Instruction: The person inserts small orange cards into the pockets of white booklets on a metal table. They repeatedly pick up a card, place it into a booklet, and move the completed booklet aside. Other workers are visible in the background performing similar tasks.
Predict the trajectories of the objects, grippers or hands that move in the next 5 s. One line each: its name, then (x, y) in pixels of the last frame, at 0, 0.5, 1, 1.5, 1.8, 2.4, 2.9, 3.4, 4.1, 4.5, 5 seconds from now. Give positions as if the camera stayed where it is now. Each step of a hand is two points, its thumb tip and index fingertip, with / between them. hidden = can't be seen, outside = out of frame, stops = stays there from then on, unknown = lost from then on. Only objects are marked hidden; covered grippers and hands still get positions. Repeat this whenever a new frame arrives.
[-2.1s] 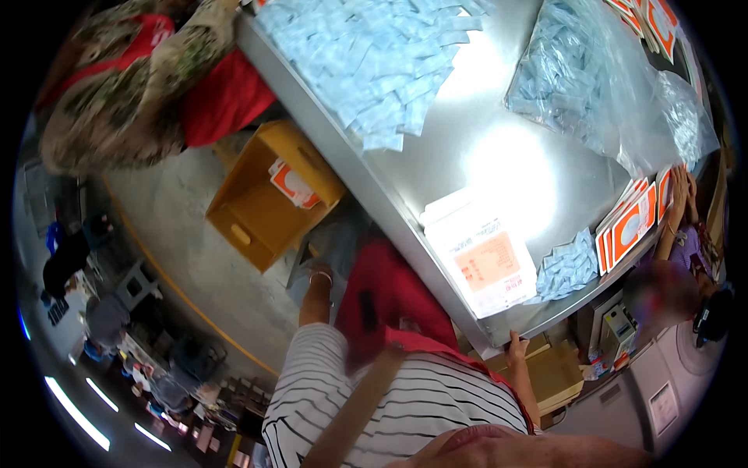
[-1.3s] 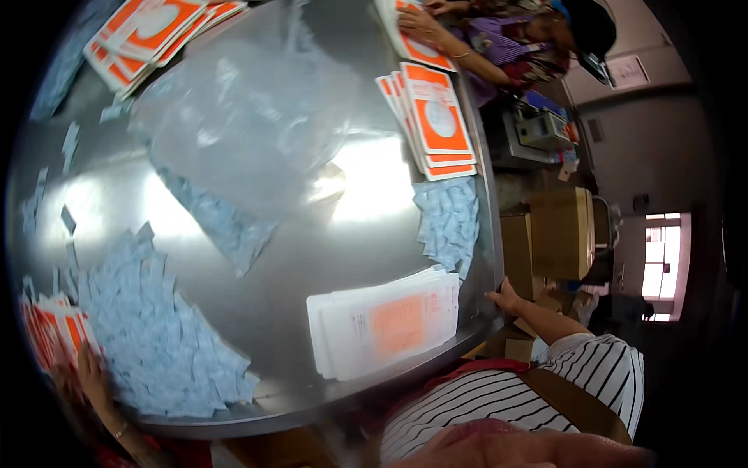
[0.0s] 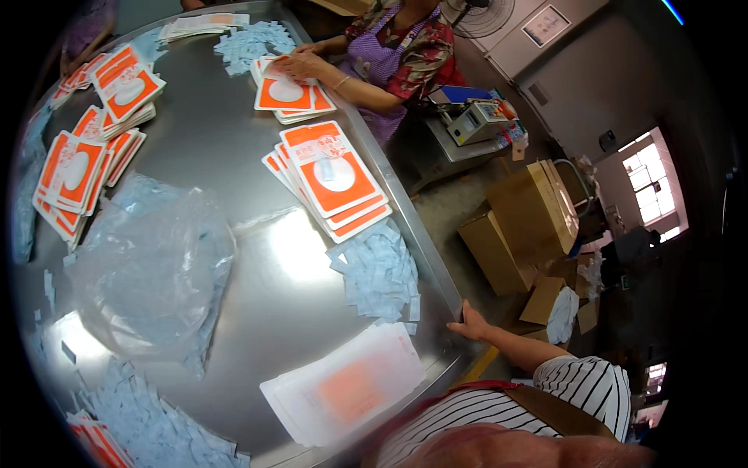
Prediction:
white and orange pouch: (348, 390) (348, 390) (348, 390) (348, 390) (348, 390) (356, 379) (338, 377) (334, 381) (340, 378) (339, 378) (329, 396)
small light blue sachet: hidden hidden hidden hidden hidden hidden hidden hidden (403, 303) (388, 334) (376, 359)
right hand: (449, 327)/(461, 305) (443, 320)/(454, 304) (481, 260)/(498, 253) (399, 351)/(400, 324) (377, 365)/(390, 326) (397, 347)/(379, 344) (364, 358)/(365, 355) (358, 360)/(355, 356) (397, 320)/(398, 317) (399, 338)/(382, 326) (377, 367)/(365, 361)

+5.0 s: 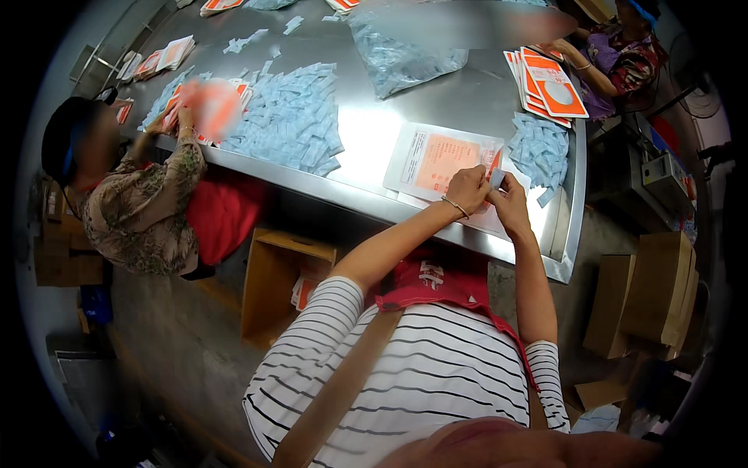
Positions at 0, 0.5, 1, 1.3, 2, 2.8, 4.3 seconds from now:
white and orange pouch: (446, 163) (453, 173) (471, 132) (370, 104) (371, 126) (384, 105) (363, 143)
pile of light blue sachets: (290, 117) (290, 117) (290, 117) (290, 117) (283, 109) (278, 105) (279, 88)
left hand: (486, 180)/(478, 183) (488, 179)/(482, 182) (451, 140)/(447, 144) (406, 125)/(402, 125) (332, 172)/(321, 118) (310, 84)/(305, 67) (281, 156)/(282, 152)
right hand: (492, 186)/(488, 176) (475, 165)/(472, 161) (458, 163)/(448, 151) (520, 199)/(515, 184) (406, 181)/(409, 137) (393, 138)/(386, 120) (365, 179)/(362, 160)

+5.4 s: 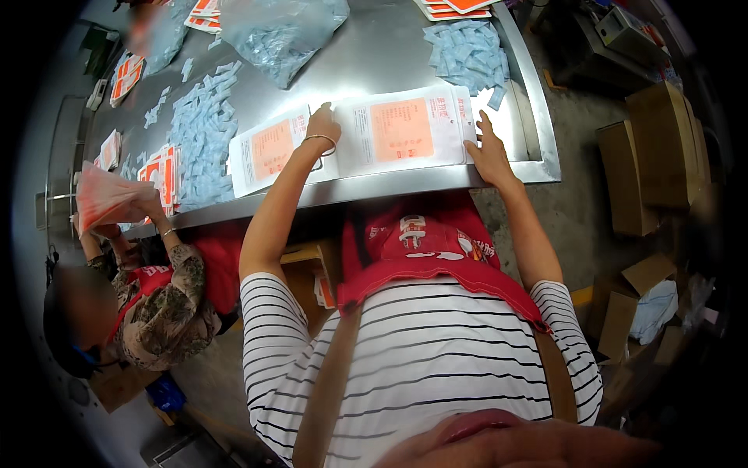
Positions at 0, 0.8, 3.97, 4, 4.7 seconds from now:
white and orange pouch: (401, 129) (401, 129) (399, 105) (404, 105) (254, 91)
left hand: (331, 121)/(328, 103) (342, 128)/(327, 116) (437, 122)/(434, 119) (438, 122)/(436, 117) (247, 100)/(246, 100)
right hand: (467, 142)/(482, 113) (447, 140)/(465, 114) (430, 129)/(428, 125) (427, 127)/(424, 124) (380, 82)/(356, 53)

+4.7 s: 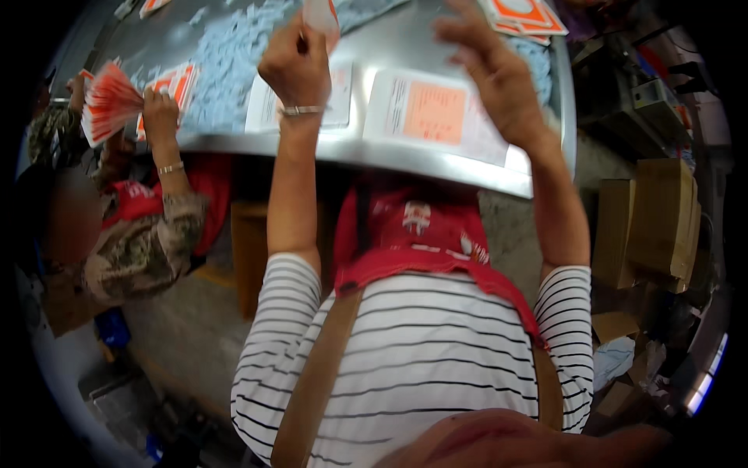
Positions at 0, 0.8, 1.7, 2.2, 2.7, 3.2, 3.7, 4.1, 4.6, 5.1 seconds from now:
white and orange pouch: (320, 21) (312, 91) (312, 91) (312, 91) (312, 91) (312, 91) (312, 91) (312, 91) (312, 91) hidden
white and orange pouch: (437, 113) (432, 116) (440, 105) (440, 107) (442, 103) (443, 100) (438, 91) (439, 79) (378, 10) (312, 95)
small light blue sachet: hidden hidden hidden (529, 89) (539, 105) (483, 119) (485, 112) hidden hidden hidden
small light blue sachet: hidden hidden hidden hidden hidden hidden hidden hidden (489, 147) (532, 122)
left hand: (311, 26)/(309, 27) (476, 140)/(458, 129) (465, 123)/(456, 130) (466, 125)/(457, 131) (474, 122)/(467, 127) (472, 124)/(472, 125) (467, 112)/(461, 116) (489, 108)/(477, 107) (371, 31)/(358, 45) (384, 102)/(373, 95)
right hand: (460, 56)/(448, 22) (500, 132)/(493, 116) (468, 130)/(467, 128) (530, 98)/(536, 94) (537, 110)/(539, 110) (487, 113)/(486, 114) (486, 105)/(484, 107) (473, 109)/(474, 103) (502, 103)/(490, 91) (527, 123)/(535, 129)

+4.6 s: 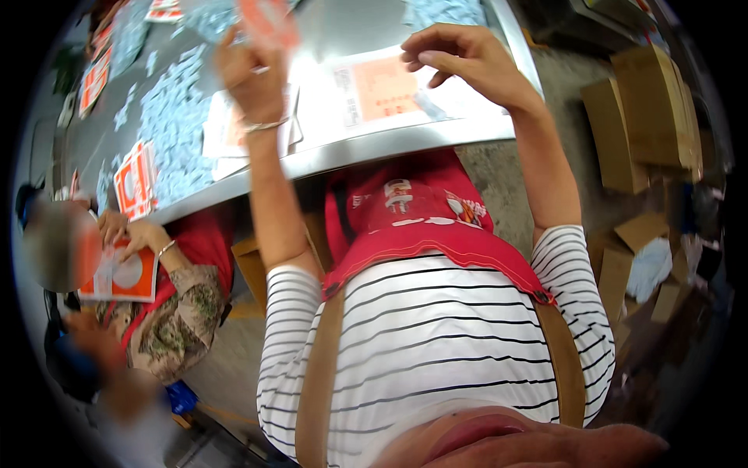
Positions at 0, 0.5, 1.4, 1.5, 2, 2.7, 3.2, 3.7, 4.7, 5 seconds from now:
white and orange pouch: (268, 21) (255, 120) (255, 115) (255, 115) (255, 115) (255, 115) (255, 115) (255, 115) hidden hidden
white and orange pouch: (386, 89) (386, 89) (371, 67) (366, 70) (372, 76) (414, 59) outside (199, 98) (251, 128) (251, 128)
small light blue sachet: (430, 106) (479, 60) (419, 66) (415, 67) hidden hidden hidden hidden hidden hidden
left hand: (268, 45)/(260, 65) (325, 97)/(312, 95) (416, 80)/(402, 84) (415, 82)/(401, 87) (418, 78)/(405, 88) (440, 65)/(429, 68) (320, 39)/(312, 43) (240, 81)/(236, 79) (436, 86)/(422, 92) (427, 81)/(412, 88)
right hand: (425, 56)/(410, 49) (474, 62)/(485, 66) (409, 76)/(414, 71) (408, 78)/(410, 68) (420, 69)/(426, 67) (418, 55)/(412, 55) (344, 46)/(323, 30) (452, 84)/(438, 76) (442, 80)/(436, 72) (444, 72)/(433, 70)

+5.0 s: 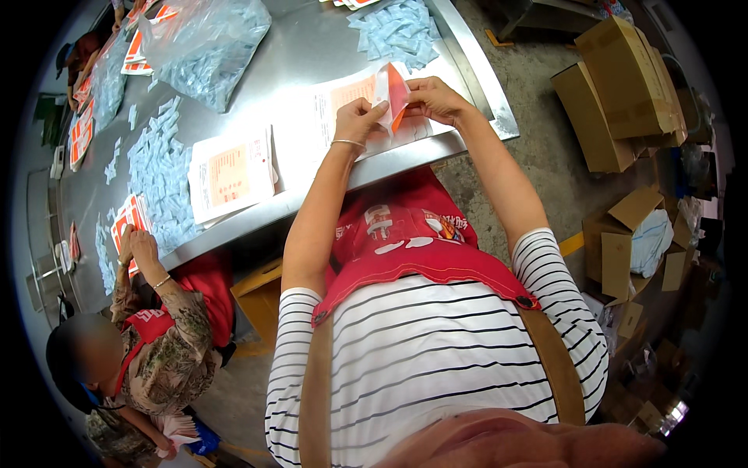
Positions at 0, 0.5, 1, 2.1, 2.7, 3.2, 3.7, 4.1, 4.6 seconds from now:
white and orange pouch: (365, 101) (362, 110) (363, 111) (192, 146) (232, 171) stops
small light blue sachet: hidden (419, 57) (408, 89) hidden hidden hidden hidden hidden hidden
left hand: (387, 105)/(374, 115) (379, 103)/(367, 115) (395, 111)/(392, 113) (245, 127)/(242, 122) (386, 128)/(376, 122) (410, 113)/(394, 117) (402, 115)/(394, 119) (395, 113)/(388, 118) (380, 115)/(373, 123)
right hand: (400, 94)/(391, 94) (419, 50)/(435, 51) (409, 92)/(405, 92) (352, 123)/(330, 114) (427, 113)/(419, 87) (419, 107)/(405, 88) (393, 104)/(392, 111) (401, 112)/(399, 113) (422, 63)/(426, 50)

